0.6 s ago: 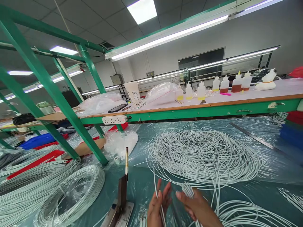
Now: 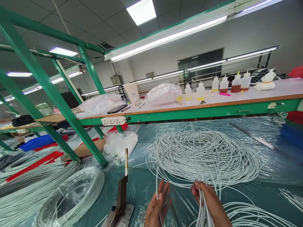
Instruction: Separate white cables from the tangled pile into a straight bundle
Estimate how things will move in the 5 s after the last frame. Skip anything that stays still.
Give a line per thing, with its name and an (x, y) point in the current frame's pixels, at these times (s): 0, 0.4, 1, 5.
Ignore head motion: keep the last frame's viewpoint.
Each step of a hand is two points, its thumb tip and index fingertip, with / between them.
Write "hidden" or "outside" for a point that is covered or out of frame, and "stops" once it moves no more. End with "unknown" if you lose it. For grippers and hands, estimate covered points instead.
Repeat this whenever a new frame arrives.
bundle of white cables: (203, 207) (192, 205) (170, 132) outside
small bunch of white cables: (158, 201) (177, 196) hidden hidden
left hand: (160, 190)/(162, 181) (179, 202)/(183, 190) (185, 132)/(182, 142) unknown
right hand: (191, 180)/(193, 193) (175, 171)/(177, 180) (152, 92)/(153, 100) (264, 225)/outside

